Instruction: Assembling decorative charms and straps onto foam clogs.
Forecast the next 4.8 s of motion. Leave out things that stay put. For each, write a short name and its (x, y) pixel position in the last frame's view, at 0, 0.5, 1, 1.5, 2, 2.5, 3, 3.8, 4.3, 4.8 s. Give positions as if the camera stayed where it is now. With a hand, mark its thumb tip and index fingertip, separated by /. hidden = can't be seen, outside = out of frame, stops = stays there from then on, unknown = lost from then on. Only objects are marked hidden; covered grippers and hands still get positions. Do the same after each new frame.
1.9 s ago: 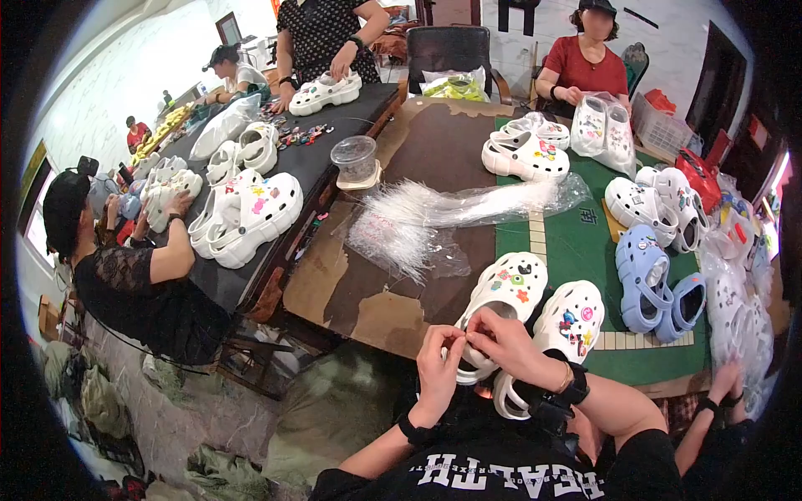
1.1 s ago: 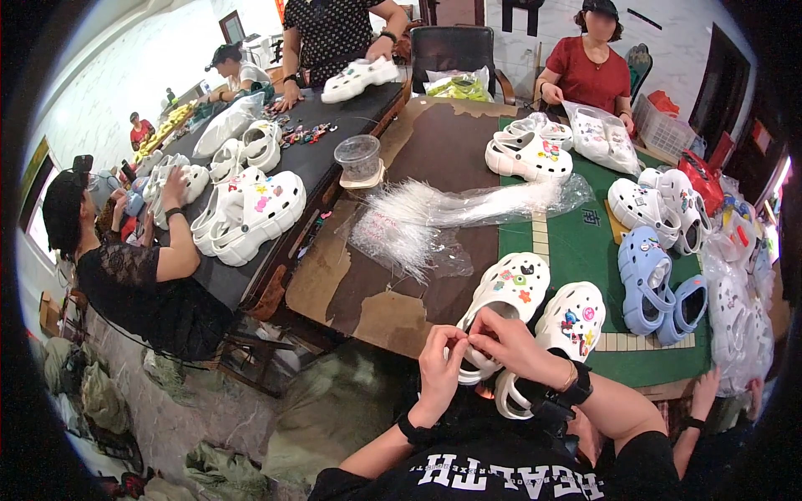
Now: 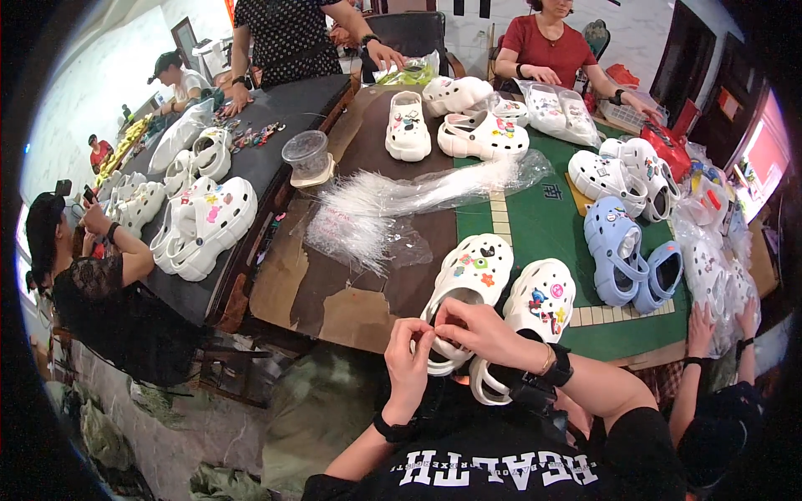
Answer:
right hand: (439, 328)/(445, 324) (438, 330)/(444, 323) (440, 331)/(445, 323) (440, 329)/(445, 321) (440, 330)/(443, 322) (440, 329)/(444, 322) (440, 329)/(445, 324) (440, 329)/(446, 322) (439, 326)/(444, 321) (468, 348)/(467, 331)

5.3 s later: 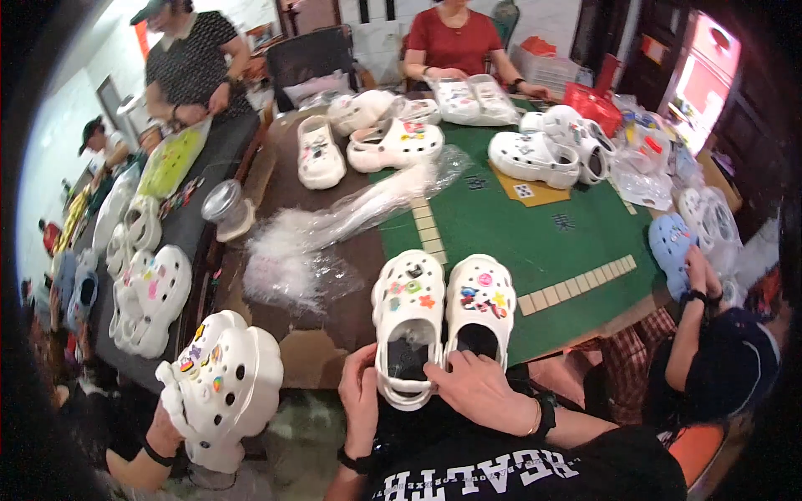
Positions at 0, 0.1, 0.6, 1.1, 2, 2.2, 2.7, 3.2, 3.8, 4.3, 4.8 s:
pair of white clogs with flower and star charms: (444, 319) (449, 321) (530, 314) (601, 233) stops
pair of white clogs with yellow and rainbow charms: (226, 386) (226, 386) (226, 386) (226, 386) (272, 327) (369, 336) (430, 316) (431, 318) (426, 319) stops
thin clear plastic tag fastener: hidden hidden hidden hidden hidden (476, 239) (466, 308) (452, 314) (431, 331) (513, 325) (505, 221)
left hand: (371, 368)/(373, 347) (380, 372)/(387, 359) (412, 378)/(416, 372) (332, 371)/(333, 365) (256, 352)/(238, 346) (339, 364)/(326, 352) (416, 356)/(397, 333) (388, 340)/(373, 314) (365, 387)/(350, 365) (406, 380)/(421, 356) (353, 360)/(354, 350)
right hand: (446, 387)/(434, 369) (468, 381)/(456, 369) (581, 338)/(575, 323) (623, 256)/(618, 242) (477, 237)/(475, 225) (482, 235)/(478, 238) (478, 314)/(473, 306) (466, 318)/(459, 309) (471, 337)/(460, 327) (553, 325)/(548, 320) (534, 242)/(523, 238)

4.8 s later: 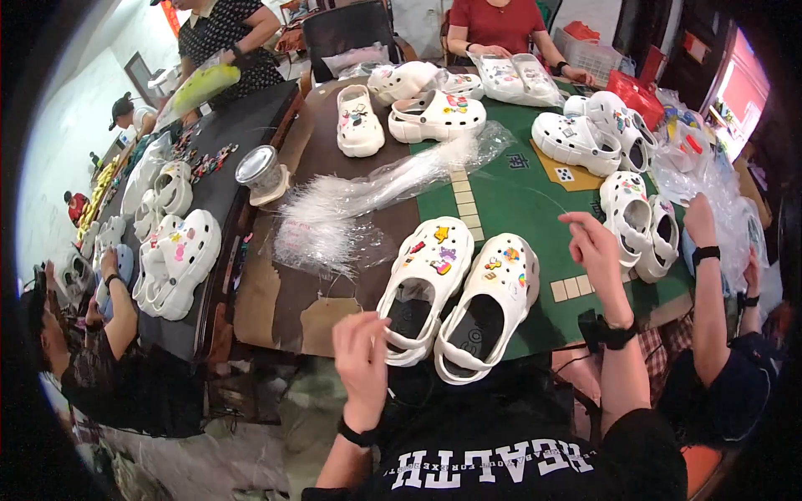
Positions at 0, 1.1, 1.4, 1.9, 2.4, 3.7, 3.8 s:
thin clear plastic tag fastener: (546, 203) (383, 326) (401, 314) (392, 309) (392, 308) (384, 311) (383, 310)
left hand: (381, 332)/(383, 322) (390, 353)/(388, 351) (377, 343)/(376, 339) (390, 338)/(381, 326) (394, 335)/(384, 325) (370, 317)/(372, 313) (370, 315)/(373, 310)
right hand: (574, 228)/(563, 222) (404, 333)/(391, 317) (433, 286)/(423, 290) (408, 285)/(405, 290) (405, 291)/(404, 298) (400, 301)/(394, 303) (399, 301)/(393, 303)

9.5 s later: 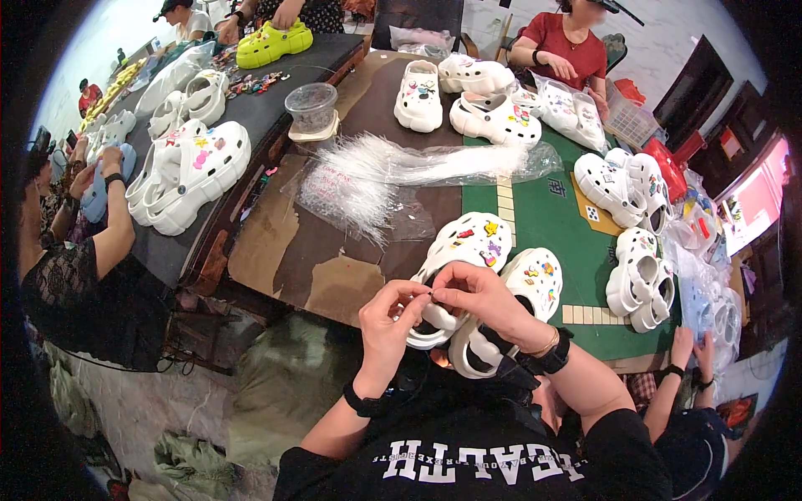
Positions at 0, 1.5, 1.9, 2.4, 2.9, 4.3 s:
right hand: (436, 293)/(434, 296) (438, 291)/(437, 289) (438, 293)/(439, 289) (439, 294)/(440, 288) (438, 294)/(437, 283) (434, 294)/(424, 270)

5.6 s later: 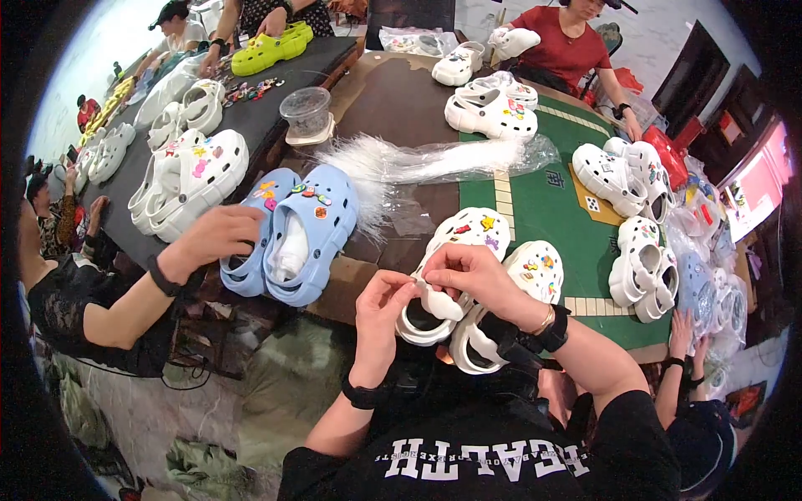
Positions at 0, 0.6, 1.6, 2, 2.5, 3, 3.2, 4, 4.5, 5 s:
pair of white clogs with yellow and rainbow charms: (486, 281) (486, 281) (486, 281) (486, 281) (486, 281) (493, 285) (486, 286) (504, 287) (580, 227) (626, 245)
left hand: (412, 286)/(411, 283) (415, 292)/(415, 287) (416, 292)/(414, 288) (420, 296)/(417, 293) (406, 305)/(405, 297) (416, 325)/(426, 300) (435, 334)/(442, 317) (489, 361)/(495, 349) (500, 344)/(513, 338) (470, 325)/(476, 313)
right hand: (431, 277)/(429, 278) (434, 294)/(434, 291) (434, 294)/(435, 285) (440, 303)/(437, 290) (430, 318)/(430, 307) (489, 337)/(488, 313) (471, 353)/(469, 308) (499, 328)/(499, 312) (605, 248)/(602, 242) (615, 252)/(617, 244)

